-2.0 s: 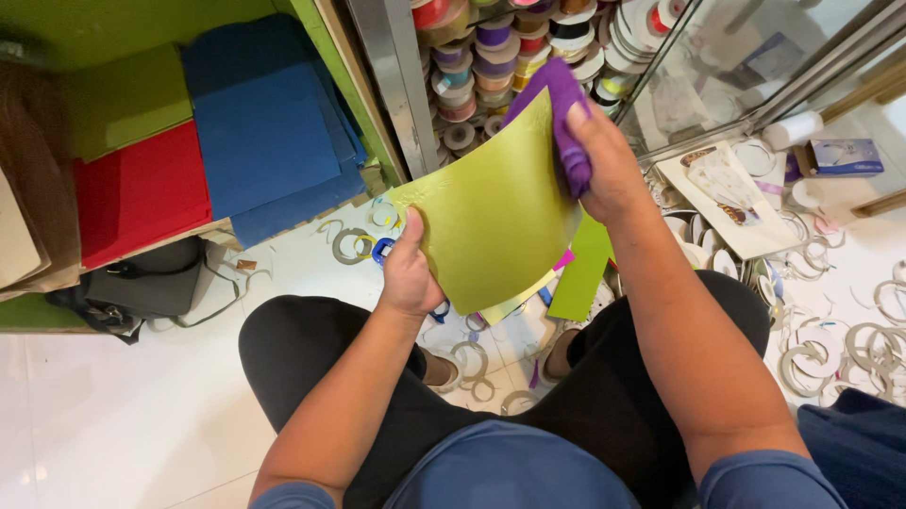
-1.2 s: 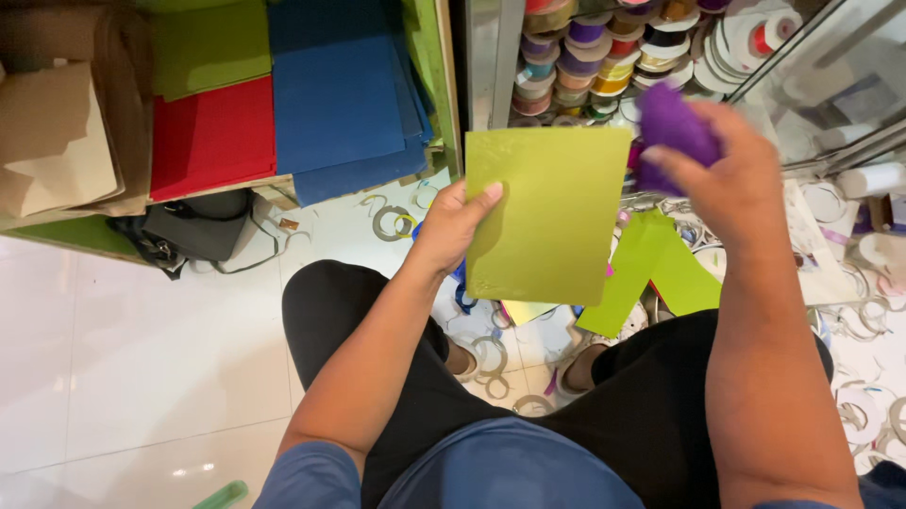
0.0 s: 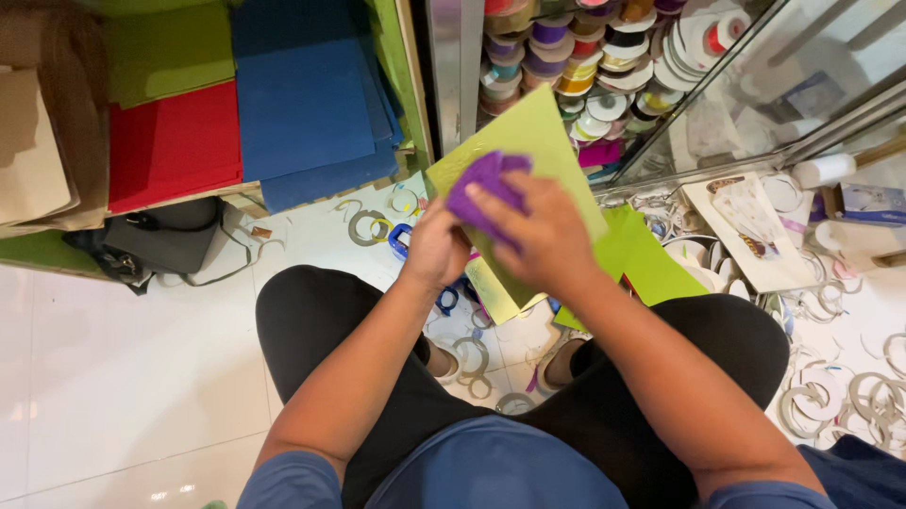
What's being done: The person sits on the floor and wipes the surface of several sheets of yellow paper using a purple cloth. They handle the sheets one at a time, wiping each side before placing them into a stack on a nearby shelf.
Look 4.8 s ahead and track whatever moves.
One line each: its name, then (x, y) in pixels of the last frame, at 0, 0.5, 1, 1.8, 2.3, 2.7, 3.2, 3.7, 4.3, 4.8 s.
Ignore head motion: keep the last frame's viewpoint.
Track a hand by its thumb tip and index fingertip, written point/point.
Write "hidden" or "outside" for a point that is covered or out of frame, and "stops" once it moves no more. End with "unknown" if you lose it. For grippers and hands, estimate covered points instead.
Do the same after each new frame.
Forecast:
purple cloth: (488, 191) (483, 211) (646, 162) (581, 142) (595, 213) (564, 218) (537, 250) (529, 260) (530, 272) (530, 277)
yellow embossed paper sheet: (521, 187) (493, 169) (454, 166) (470, 291) (478, 237) (431, 147) (174, 96) (165, 57) (165, 55) (176, 58)
left hand: (474, 212)/(473, 177) (432, 176)/(440, 151) (354, 149)/(374, 142) (519, 225)/(543, 203) (484, 222)/(524, 231) (447, 227)/(468, 267) (188, 131)/(199, 130) (172, 76)/(190, 86) (179, 78)/(189, 84) (182, 78)/(196, 90)
right hand: (498, 232)/(471, 194) (496, 254)/(465, 213) (659, 189)/(675, 159) (569, 182)/(574, 123) (564, 220)/(566, 196) (546, 206)/(550, 185) (536, 270)/(535, 243) (526, 277)/(521, 252) (531, 293)/(517, 257) (530, 295)/(510, 261)

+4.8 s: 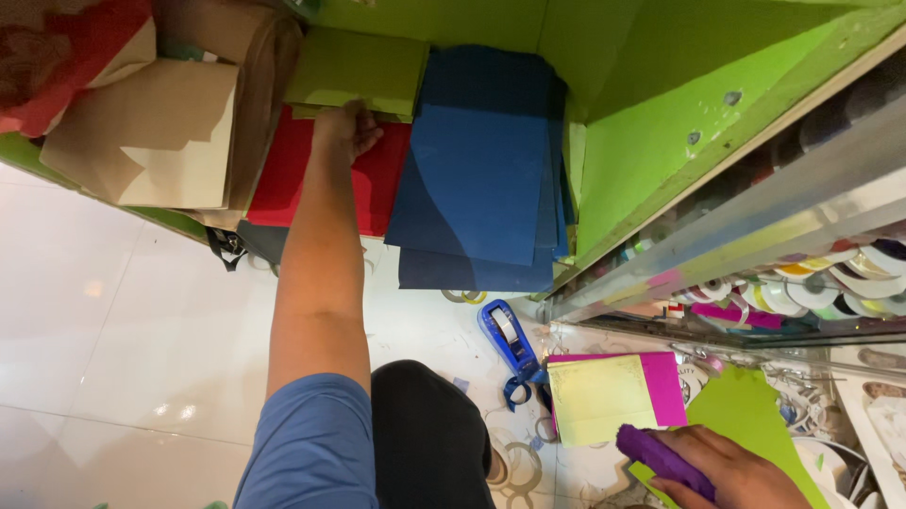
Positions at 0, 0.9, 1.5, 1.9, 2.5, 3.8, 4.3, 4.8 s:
purple cloth: (660, 458) outside outside outside outside outside outside (697, 388)
yellow embossed paper sheet: (602, 399) (602, 399) (602, 399) (601, 383) (613, 382) (744, 365) (741, 313) (770, 325)
left hand: (359, 98)/(368, 114) (563, 374)/(574, 366) (584, 441)/(602, 385) (588, 426)/(588, 422) (605, 417)/(591, 412) (664, 311)/(705, 296) (698, 379)/(706, 346) (672, 388)/(708, 375)
right hand: (654, 483)/(638, 423) outside outside outside outside outside outside (664, 441)/(659, 377)

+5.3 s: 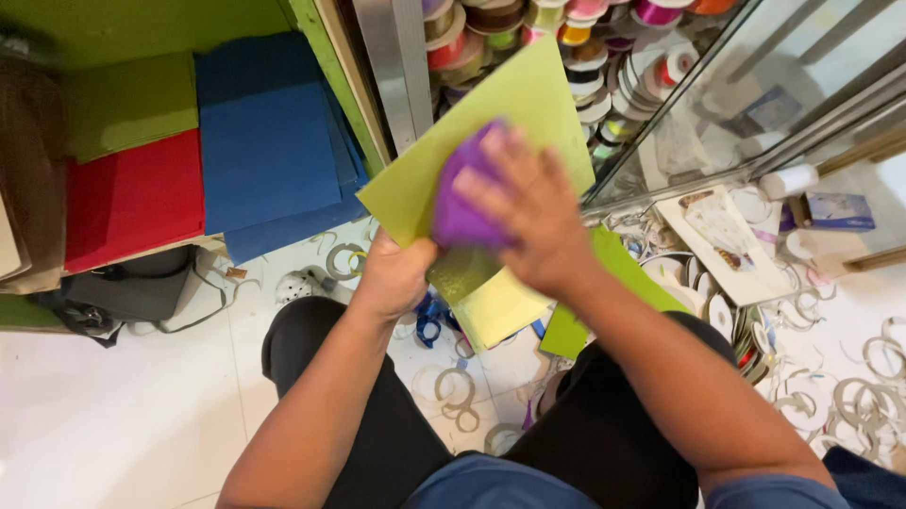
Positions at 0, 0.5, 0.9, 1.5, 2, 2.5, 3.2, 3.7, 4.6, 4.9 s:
purple cloth: (473, 191) (436, 254) (587, 140) (657, 138) (628, 169) (443, 237) (439, 244) (437, 226) (507, 174) (436, 236)
yellow embossed paper sheet: (478, 158) (437, 145) (421, 162) (534, 137) (527, 211) (499, 164) (488, 176) (443, 166) (480, 245) (518, 184)
left hand: (447, 244)/(443, 202) (366, 196)/(406, 188) (338, 199)/(381, 169) (412, 229)/(359, 153) (436, 272)/(494, 220) (472, 277)/(482, 254) (473, 266)/(488, 253) (384, 214)/(438, 196) (474, 258)/(482, 268) (471, 278)/(485, 262)
right hand: (487, 244)/(456, 180) (452, 309)/(414, 261) (608, 131)/(588, 111) (626, 156)/(635, 113) (608, 184)/(610, 151) (455, 293)/(412, 259) (450, 296)/(412, 261) (442, 295)/(414, 246) (501, 206)/(504, 143) (456, 297)/(427, 245)

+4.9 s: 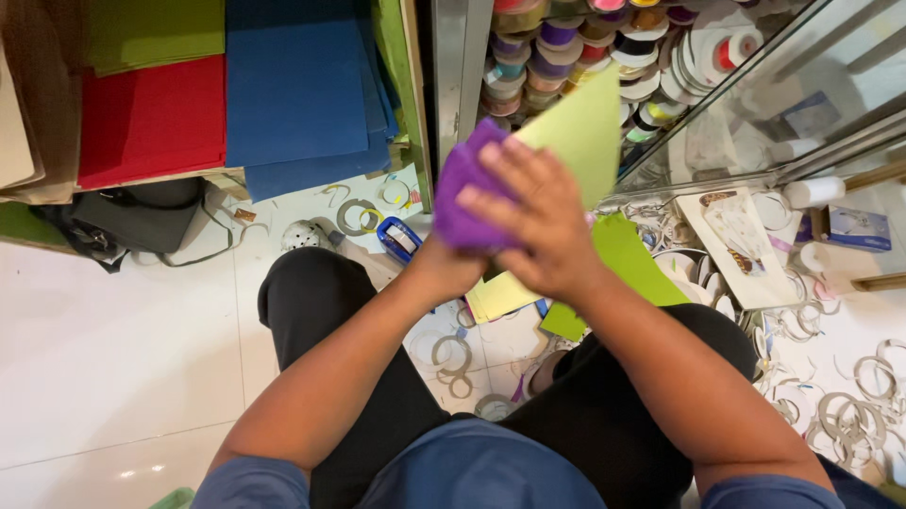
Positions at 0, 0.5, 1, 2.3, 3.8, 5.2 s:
purple cloth: (474, 191) (577, 122) (639, 124) (514, 148) (487, 263) (519, 285)
yellow embossed paper sheet: (555, 153) (514, 209) (564, 235) (528, 225) (350, 162) (141, 17)
left hand: (494, 243)/(510, 228) (490, 244)/(503, 220) (522, 274)/(556, 225) (483, 227)/(486, 190) (249, 157)/(270, 151) (152, 44)/(167, 51)
right hand: (487, 256)/(463, 199) (562, 162)/(585, 81) (622, 149)/(641, 123) (517, 193)/(499, 151) (495, 256)/(475, 211) (519, 303)/(505, 268)

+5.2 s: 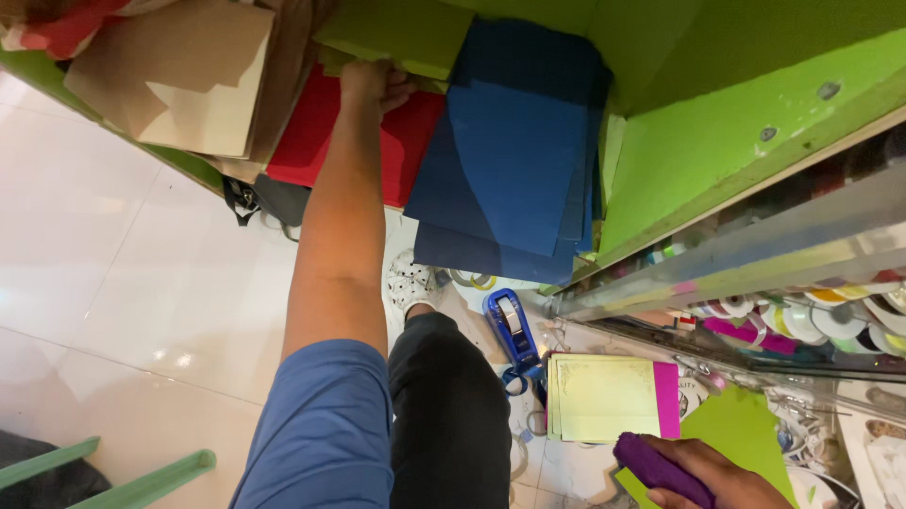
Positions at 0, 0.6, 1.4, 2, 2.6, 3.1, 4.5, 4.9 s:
purple cloth: (657, 468) outside outside outside outside outside (905, 356) outside
yellow embossed paper sheet: (604, 399) (604, 399) (604, 399) (602, 396) (610, 397) (713, 418) (767, 345) (759, 385)
left hand: (389, 59)/(397, 68) (625, 371)/(590, 354) (570, 402)/(571, 346) (560, 385)/(561, 360) (563, 386)/(574, 366) (716, 375)/(712, 366) (706, 350)/(746, 363) (697, 422)/(725, 374)
right hand: (652, 493)/(643, 433) outside outside outside outside outside (846, 393)/outside (858, 405)/outside

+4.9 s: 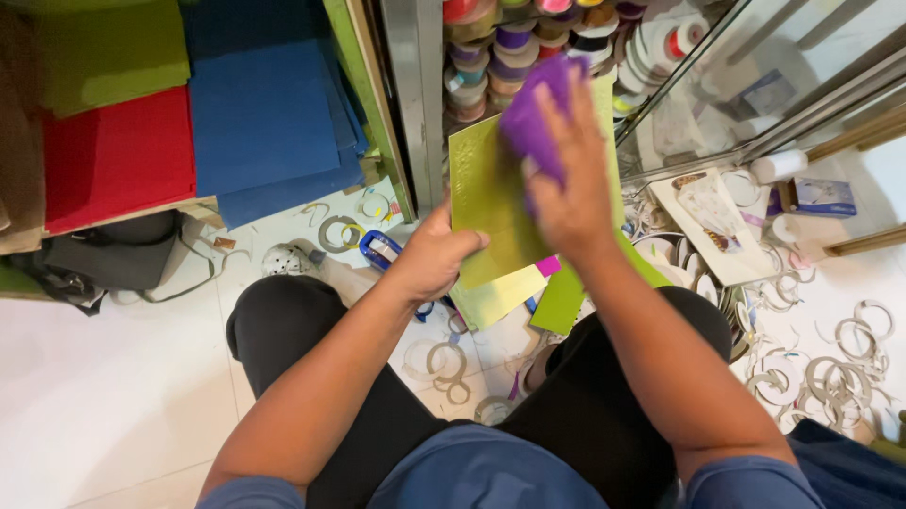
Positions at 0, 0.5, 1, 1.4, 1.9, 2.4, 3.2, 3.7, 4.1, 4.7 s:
purple cloth: (542, 120) (598, 91) (558, 119) (608, 149) (623, 154) (488, 179) (479, 174) (426, 241) (433, 228) (639, 124)
yellow embossed paper sheet: (512, 191) (502, 169) (446, 131) (470, 145) (515, 196) (507, 155) (437, 174) (451, 133) (486, 136) (530, 198)
left hand: (486, 239)/(492, 197) (465, 232)/(466, 185) (412, 216)/(401, 170) (420, 220)/(412, 160) (439, 246)/(523, 220) (475, 248)/(484, 229) (466, 233)/(478, 202) (375, 192)/(450, 191) (433, 193)/(477, 176) (456, 240)/(475, 217)
right hand: (529, 159)/(544, 85) (597, 127)/(615, 56) (565, 170)/(555, 105) (580, 160)/(602, 139) (608, 173)/(611, 138) (482, 228)/(468, 180) (482, 228)/(468, 166) (425, 304)/(393, 258) (430, 287)/(406, 224) (611, 137)/(619, 117)

